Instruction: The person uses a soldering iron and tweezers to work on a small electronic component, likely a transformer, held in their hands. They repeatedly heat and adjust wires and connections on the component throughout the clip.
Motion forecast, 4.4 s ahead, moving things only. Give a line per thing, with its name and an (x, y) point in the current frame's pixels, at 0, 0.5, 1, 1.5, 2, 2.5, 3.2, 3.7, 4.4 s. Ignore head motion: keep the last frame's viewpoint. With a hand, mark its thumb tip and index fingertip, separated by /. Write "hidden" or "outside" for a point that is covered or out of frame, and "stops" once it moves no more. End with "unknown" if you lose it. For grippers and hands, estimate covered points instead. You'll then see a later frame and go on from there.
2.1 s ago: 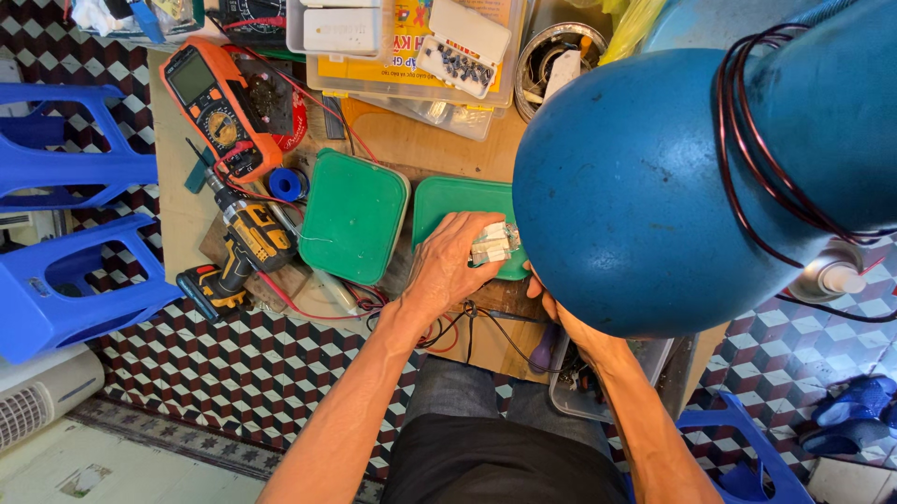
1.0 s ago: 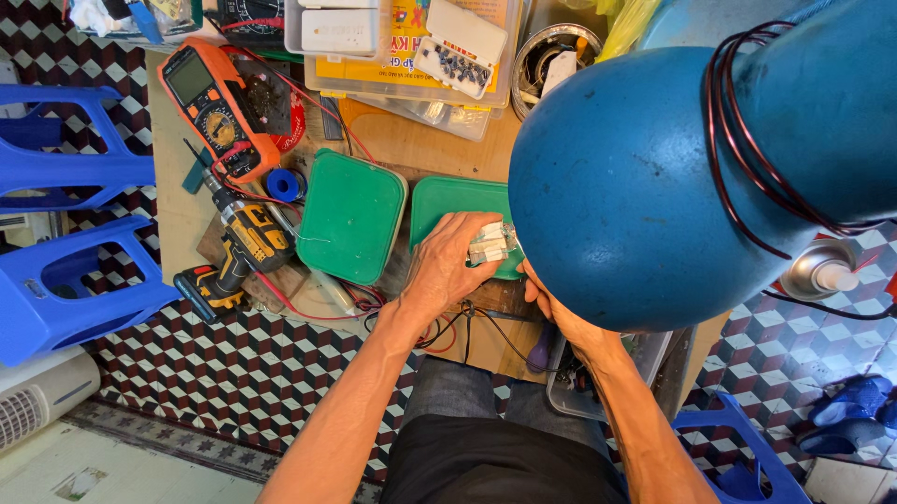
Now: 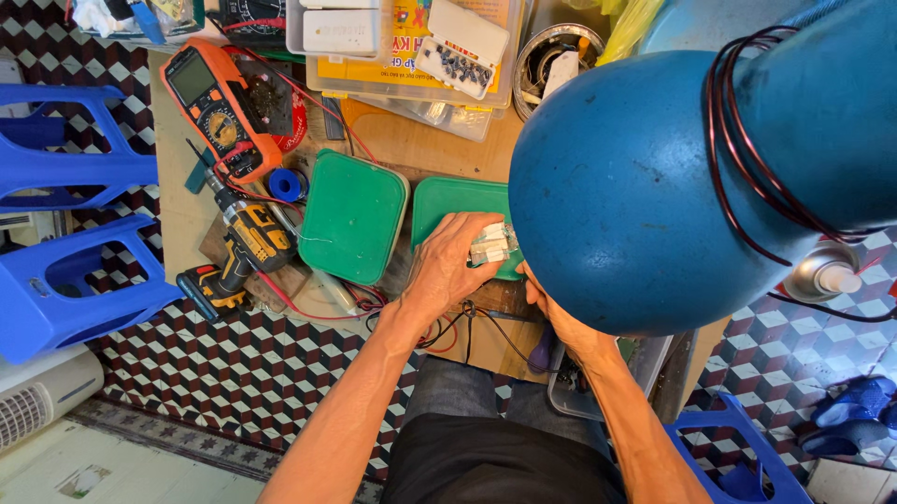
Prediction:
small transformer with copper coil: (492, 245) (493, 244) (491, 246) (492, 246) (494, 245) (471, 242) (529, 278) (543, 314) (541, 304)
metal tweezers: hidden (513, 243) (505, 240) (505, 241) (508, 242) (563, 307) hidden hidden hidden
left hand: (499, 257)/(502, 215) (499, 257)/(502, 215) (499, 259)/(501, 215) (499, 261)/(501, 217) (499, 261)/(501, 218) (487, 266)/(473, 217) (522, 320)/(543, 242) (521, 361)/(542, 283) (527, 350)/(550, 275)
right hand: (530, 264)/(523, 272) (523, 247)/(527, 243) (519, 239)/(524, 254) (519, 238)/(523, 254) (518, 234)/(521, 252) (559, 306)/(548, 315) (594, 348)/(602, 294) (592, 287)/(564, 269) (580, 271)/(555, 264)

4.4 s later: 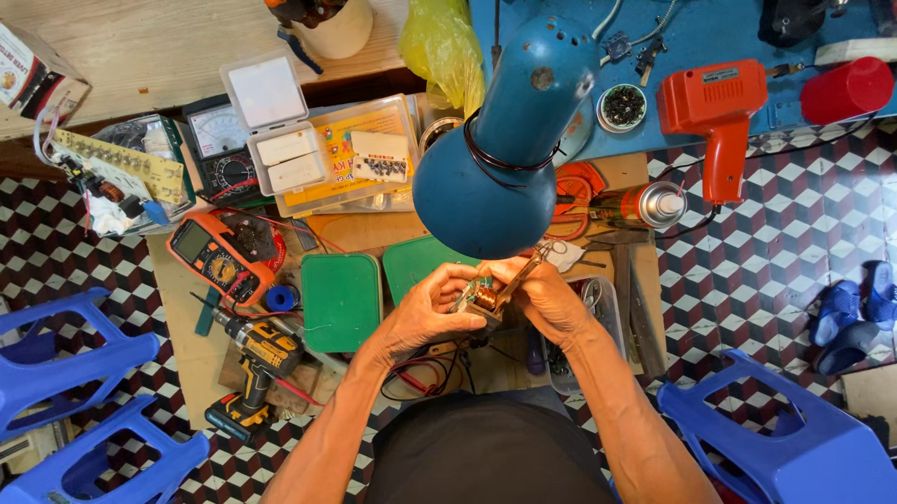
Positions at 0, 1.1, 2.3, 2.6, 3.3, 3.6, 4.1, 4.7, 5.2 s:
small transformer with copper coil: (484, 298) (446, 283) stops
metal tweezers: hidden (577, 308) (566, 329) stops
red-handled pliers: hidden (569, 345) (581, 342) (585, 354) (534, 331) (514, 303) (488, 290) (493, 300) (497, 308)
left hand: (480, 325)/(481, 277) (451, 294)/(452, 262) (461, 291)/(448, 269) (460, 294)/(453, 272) (456, 293)/(449, 270) (457, 288)/(449, 275) stops
right hand: (500, 268)/(485, 272) (579, 317)/(576, 313) (578, 352)/(582, 337) (592, 365)/(597, 357) (532, 326)/(521, 328) (491, 306)/(490, 306) (460, 275)/(463, 268) (465, 276)/(463, 281) (492, 313)/(493, 288)

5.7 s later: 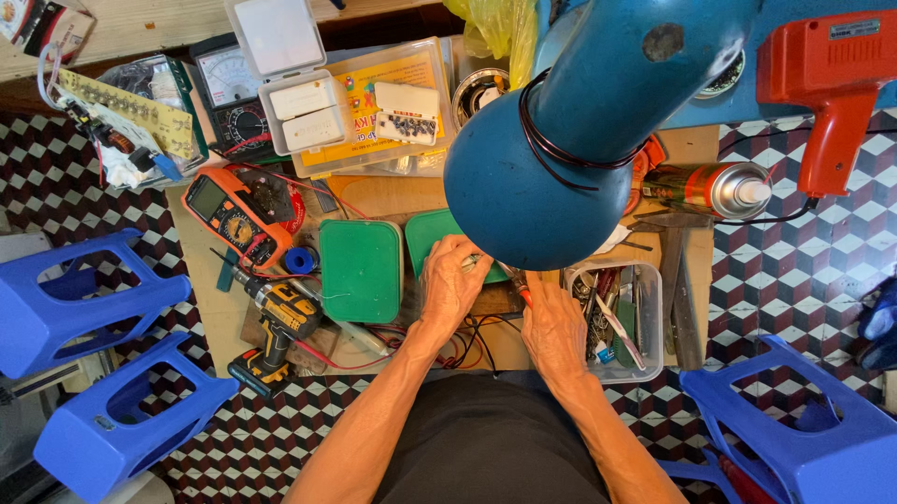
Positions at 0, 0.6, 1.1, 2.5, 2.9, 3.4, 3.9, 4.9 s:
small transformer with copper coil: (469, 260) (467, 261) (468, 260) (477, 260) (479, 259) (463, 267) (511, 275) (507, 279)
red-handled pliers: (521, 290) (526, 291) (529, 293) (623, 328) (611, 330) stops
left hand: (491, 255)/(487, 250) (489, 254)/(488, 243) (488, 254)/(487, 242) (492, 258)/(491, 243) (489, 237)/(487, 227) (468, 275)/(462, 245) (520, 296)/(505, 259) (523, 286)/(496, 250)
right hand: (530, 302)/(530, 260) (533, 300)/(530, 270) (526, 300)/(528, 262) (611, 339)/(638, 319) (594, 339)/(632, 314) (556, 315)/(569, 291) (557, 302)/(555, 290) (530, 293)/(535, 279)

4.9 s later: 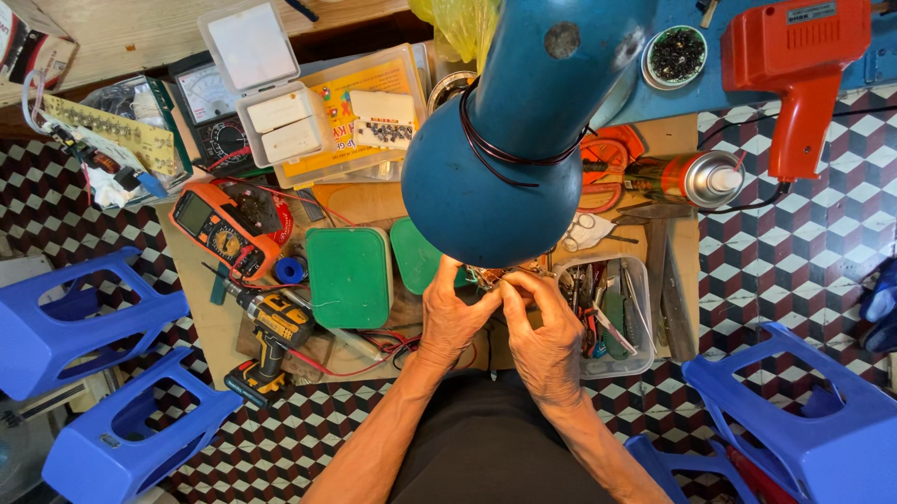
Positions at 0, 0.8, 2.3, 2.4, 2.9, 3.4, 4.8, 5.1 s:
small transformer with copper coil: (485, 277) hidden (480, 286) (483, 287) (509, 283) (510, 292) (496, 282) (502, 289)
left hand: (503, 283)/(474, 249) (499, 277)/(470, 249) (504, 267)/(477, 248) (507, 273)/(482, 252) (506, 299)/(510, 252) (504, 291)/(505, 268) (519, 294)/(481, 258) (530, 300)/(484, 265)
right hand: (506, 290)/(510, 275) (493, 287)/(491, 268) (496, 281)/(506, 259) (499, 286)/(510, 261) (526, 302)/(525, 252) (526, 292)/(527, 260) (527, 301)/(540, 259) (506, 314)/(512, 265)

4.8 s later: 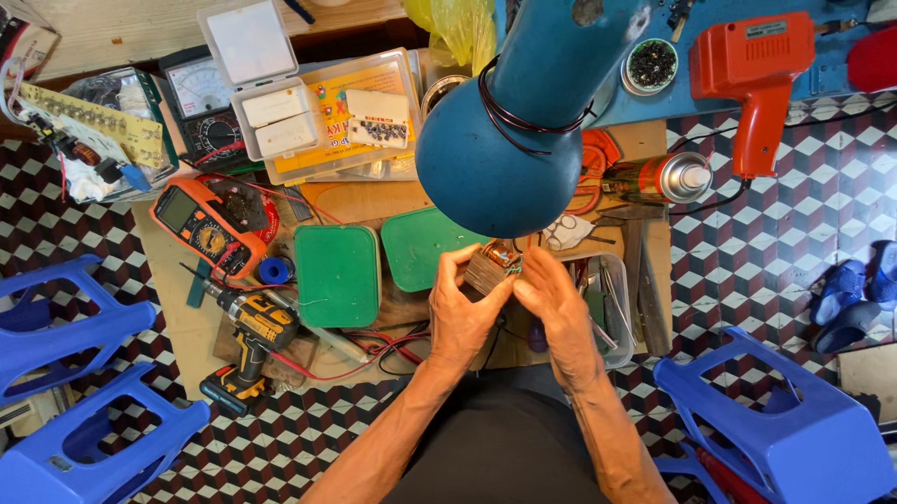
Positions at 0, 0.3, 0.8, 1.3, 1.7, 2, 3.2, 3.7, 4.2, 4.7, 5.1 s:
left hand: (513, 279)/(476, 247) (524, 285)/(480, 252) (495, 315)/(498, 261) (507, 294)/(483, 254) (504, 292)/(473, 258) (494, 288)/(474, 255) (496, 287)/(475, 250) (497, 285)/(475, 251) (501, 285)/(474, 250) (503, 278)/(477, 246) (508, 277)/(493, 250)
right hand: (522, 283)/(530, 249) (502, 296)/(504, 255) (522, 302)/(501, 264) (546, 288)/(552, 258) (518, 287)/(514, 272) (523, 280)/(516, 269) (524, 271)/(515, 265) (522, 267)/(512, 268) (519, 267)/(509, 275) (543, 263)/(537, 263) (521, 269)/(507, 250)

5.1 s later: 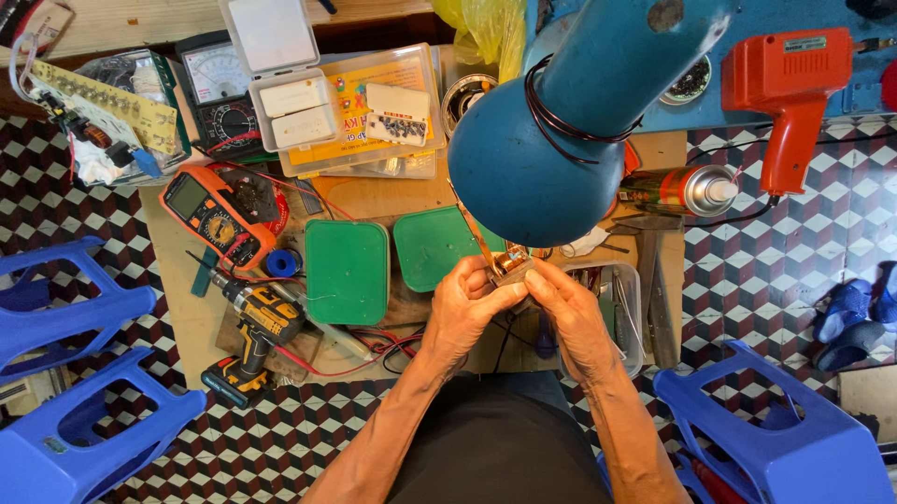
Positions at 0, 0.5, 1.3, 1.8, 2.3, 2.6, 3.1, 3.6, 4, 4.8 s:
small transformer with copper coil: (512, 270) (534, 284) (514, 291) (517, 284) (511, 288) (512, 291) (513, 295) (522, 298) stops
left hand: (519, 286)/(503, 256) (513, 296)/(491, 259) (503, 258)/(504, 257) (505, 266)/(508, 264) (487, 273)/(489, 269) (487, 279)/(486, 274) (491, 283)/(493, 280) (515, 272)/(516, 269) (516, 268)/(515, 261) (514, 264)/(515, 259)
right hand: (533, 277)/(516, 257) (559, 278)/(526, 271) (532, 292)/(517, 269) (528, 302)/(531, 265) (513, 308)/(535, 264) (513, 313)/(533, 261) (514, 318)/(532, 268) (539, 306)/(532, 271) (544, 302)/(531, 271) (542, 299)/(529, 269)

